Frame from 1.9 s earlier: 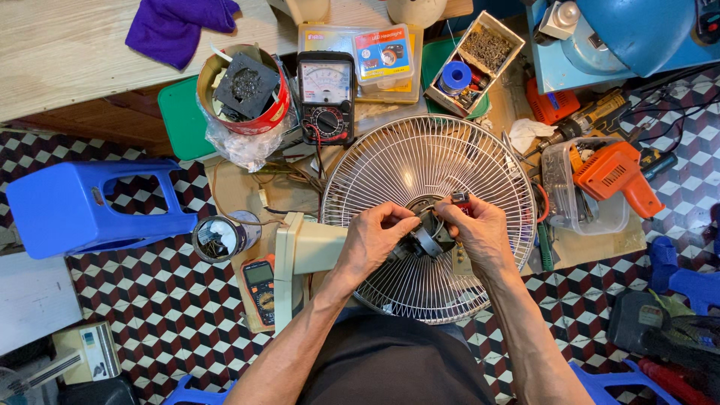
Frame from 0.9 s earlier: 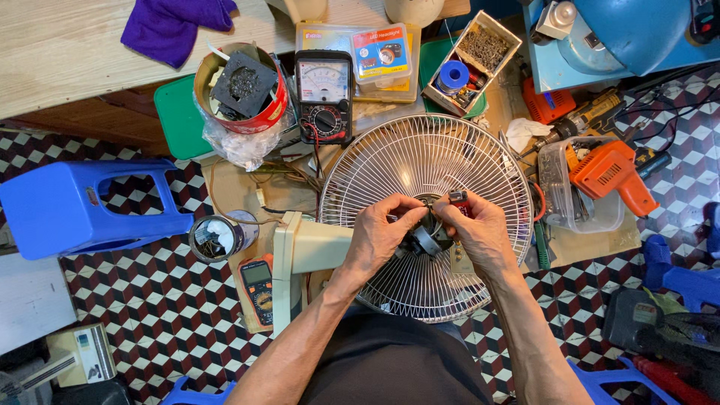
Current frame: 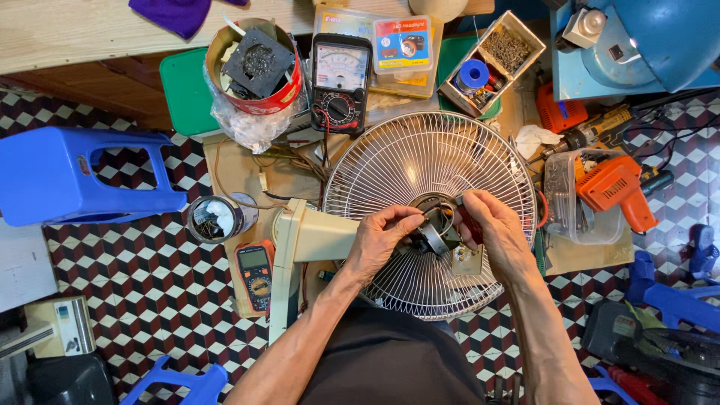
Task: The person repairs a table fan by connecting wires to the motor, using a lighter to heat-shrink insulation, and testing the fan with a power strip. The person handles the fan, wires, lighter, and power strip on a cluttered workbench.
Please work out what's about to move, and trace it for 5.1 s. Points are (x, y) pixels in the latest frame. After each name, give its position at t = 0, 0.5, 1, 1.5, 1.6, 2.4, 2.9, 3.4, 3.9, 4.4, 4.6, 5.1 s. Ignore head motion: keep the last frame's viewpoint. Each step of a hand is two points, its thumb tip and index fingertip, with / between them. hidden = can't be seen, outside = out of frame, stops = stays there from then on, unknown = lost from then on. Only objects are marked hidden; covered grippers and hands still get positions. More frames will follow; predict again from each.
red lighter: (468, 219) (476, 219) (469, 185) (447, 163) (446, 161) (452, 156) (454, 157) (453, 157) (445, 173) stops
left hand: (418, 220)/(422, 216) (423, 219)/(419, 209) (449, 211)/(440, 202) (439, 202)/(429, 196) (424, 199)/(416, 193) (408, 189)/(409, 187) (411, 189)/(410, 184) (409, 189)/(413, 186) (403, 189)/(411, 184) stops
right hand: (472, 193)/(460, 213) (477, 196)/(468, 200) (464, 163)/(454, 175) (435, 165)/(438, 174) (437, 171)/(435, 170) (440, 170)/(439, 162) (442, 171)/(440, 163) (447, 157)/(443, 166) (425, 159)/(446, 173) (426, 155)/(435, 169) stops

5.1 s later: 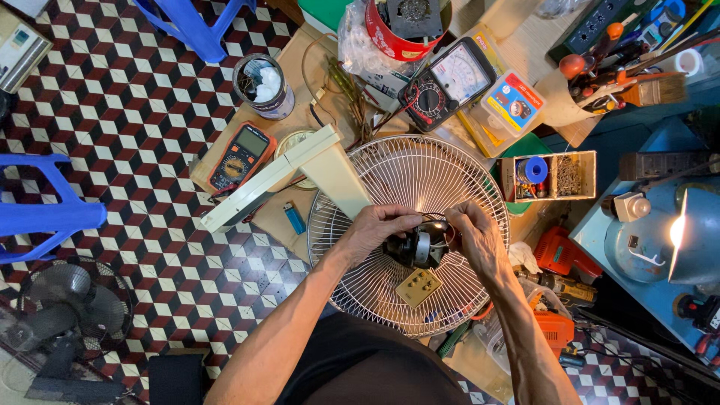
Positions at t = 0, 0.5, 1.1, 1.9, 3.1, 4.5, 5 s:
red lighter: (452, 235) (462, 237) (460, 237) (496, 288) (467, 282) outside (706, 344)
left hand: (416, 222)/(420, 222) (416, 222)/(419, 222) (416, 221)/(420, 221) (426, 229)/(427, 222) (420, 247)/(433, 238) (429, 220)/(437, 213) (375, 216)/(376, 200)
right hand: (453, 210)/(452, 225) (464, 211)/(463, 228) (463, 211)/(460, 228) (489, 267)/(485, 266) (443, 265)/(439, 266) (492, 387)/(492, 372) (673, 321)/(669, 313)

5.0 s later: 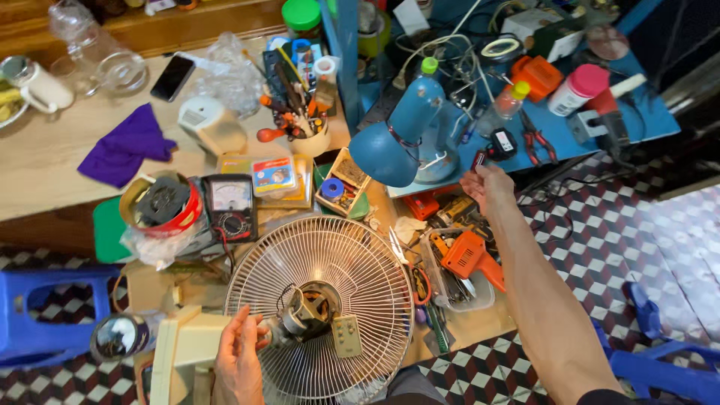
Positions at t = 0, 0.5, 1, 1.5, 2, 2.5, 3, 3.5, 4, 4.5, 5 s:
cream table fan with wire grille: (306, 313) (306, 313) (299, 305) (307, 306) (300, 311) (292, 314) (280, 324) (282, 319) (295, 312) (266, 325) (287, 318)
red lighter: (479, 162) (472, 162) (464, 162) (457, 162) stops
beige rectangular switch panel: (347, 335) (347, 335) (347, 335) (347, 335) (347, 335) (347, 335) (346, 329) (374, 353) (364, 370) (358, 366) (352, 365)
left hand: (248, 319)/(247, 307) (250, 337)/(247, 325) (274, 319)/(273, 307) (300, 329)/(302, 315) (302, 336)/(297, 328) (286, 340)/(287, 329) (231, 332)/(249, 330) (261, 334)/(267, 319) (291, 310)/(297, 298) (203, 341)/(186, 317) (159, 372)/(179, 345)
right hand: (476, 163)/(474, 160) (424, 225)/(422, 217) (377, 301)/(378, 290) (356, 349)/(359, 338) (360, 363)/(362, 351) (354, 360)/(357, 349) (337, 338)/(365, 309) (364, 352)/(381, 333) (356, 368)/(373, 349) (349, 366)/(366, 347) (342, 365)/(363, 346)

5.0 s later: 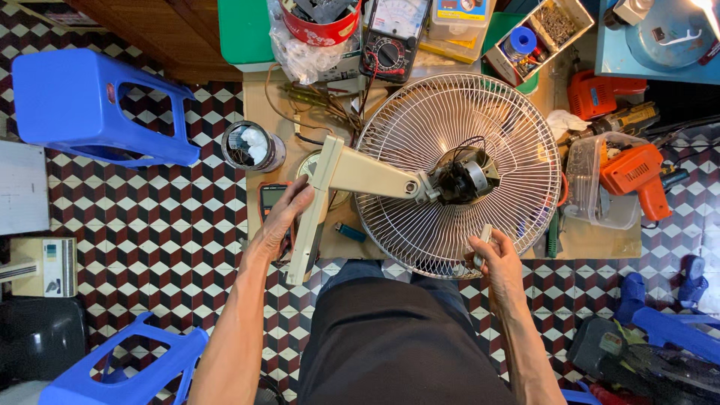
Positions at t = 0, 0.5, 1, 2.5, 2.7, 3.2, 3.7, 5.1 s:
beige rectangular switch panel: (483, 244) (482, 244) (480, 240) (479, 241) (479, 240) (478, 239) (476, 238) (496, 201)
left hand: (310, 191)/(307, 175) (328, 222)/(309, 170) (340, 252)/(305, 178) (336, 224)/(305, 164) (334, 215)/(307, 162) (339, 231)/(307, 162) (346, 252)/(306, 172) (312, 137)/(326, 146)
right hand: (473, 241)/(485, 231) (472, 241)/(487, 229) (471, 237)/(483, 226) (469, 237)/(482, 226) (469, 237)/(482, 226) (469, 236)/(482, 225) (467, 236)/(480, 224) (483, 209)/(516, 179)

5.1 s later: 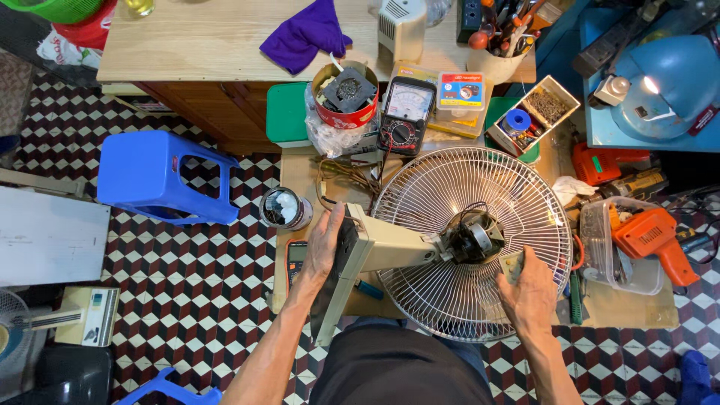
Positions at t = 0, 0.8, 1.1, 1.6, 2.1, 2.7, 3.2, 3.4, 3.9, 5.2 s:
cream table fan with wire grille: (453, 243) (433, 222) (437, 217) (447, 235) (467, 242) (463, 231) stops
bundled brown power cord: (352, 174) (354, 175) (344, 171) (385, 112) outside outside (600, 260) (632, 195) outside (599, 99)
left hand: (336, 208)/(349, 214) (332, 209)/(346, 203) (338, 213)/(349, 206) (331, 230)/(345, 207) (368, 231)/(353, 205) (529, 201)/(553, 196) (443, 197)/(474, 207) (428, 206)/(458, 207) (550, 191)/(551, 171) (581, 157)/(571, 143)
right hand: (499, 274)/(530, 246) (356, 171)/(359, 161) (350, 171)/(348, 162) (390, 131)/(411, 111) outside outside (604, 306)/(565, 262) (683, 225)/(657, 220) outside (588, 148)/(568, 133)

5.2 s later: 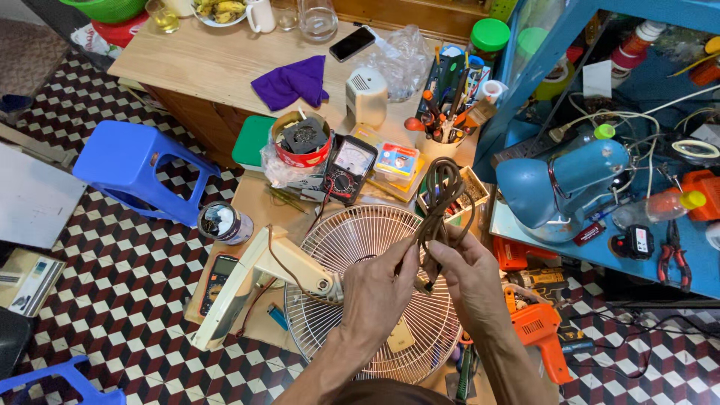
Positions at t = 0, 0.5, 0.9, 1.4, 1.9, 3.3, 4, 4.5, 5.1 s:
bundled brown power cord: (439, 208) (448, 217) (424, 210) (474, 129) (479, 127) (482, 146) (481, 149) (482, 151) (494, 153)
left hand: (415, 250)/(417, 237) (429, 240)/(437, 228) (404, 218)/(425, 241) (454, 151)/(459, 165) (475, 132)/(474, 135) (475, 143)/(476, 152) (476, 145)/(477, 153) (476, 147)/(477, 156) (484, 149)/(485, 154)
right hand: (436, 244)/(431, 227) (442, 255)/(428, 244) (430, 280)/(419, 280) (570, 112)/(575, 93) (526, 130)/(525, 123) (526, 159)/(526, 155) (520, 170)/(524, 164) (526, 169)/(523, 164) (527, 170)/(530, 164)

